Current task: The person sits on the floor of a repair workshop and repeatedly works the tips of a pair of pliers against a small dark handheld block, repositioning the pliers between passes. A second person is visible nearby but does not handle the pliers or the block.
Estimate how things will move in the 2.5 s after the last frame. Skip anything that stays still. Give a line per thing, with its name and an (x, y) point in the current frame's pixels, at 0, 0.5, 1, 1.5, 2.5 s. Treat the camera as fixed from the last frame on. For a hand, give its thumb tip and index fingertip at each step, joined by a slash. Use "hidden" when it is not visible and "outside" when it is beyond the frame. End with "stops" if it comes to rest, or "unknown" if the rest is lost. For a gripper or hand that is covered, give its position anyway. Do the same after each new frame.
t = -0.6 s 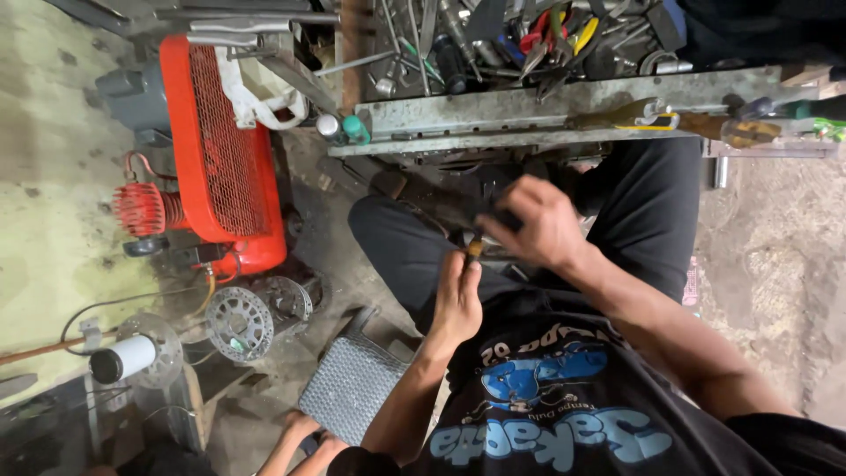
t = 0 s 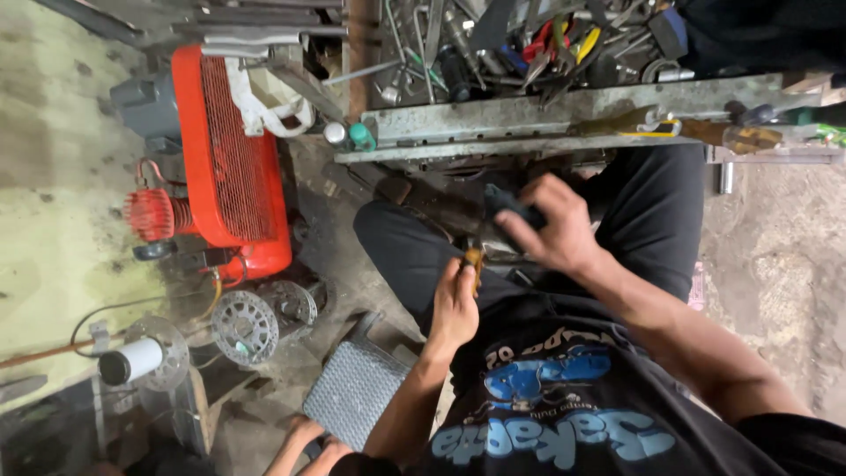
yellow-handled pliers: (473, 258) (471, 254) (462, 243) (484, 256) (463, 231)
small dark block: (512, 208) (507, 228) (499, 238) (510, 246) (517, 204)
left hand: (471, 271)/(477, 276) (457, 265)/(473, 260) (445, 257)/(460, 248) (468, 250)/(466, 230) (451, 248)/(447, 237)
right hand: (502, 218)/(525, 208) (508, 227)/(519, 224) (495, 238)/(495, 232) (506, 270)/(509, 242) (515, 202)/(528, 195)

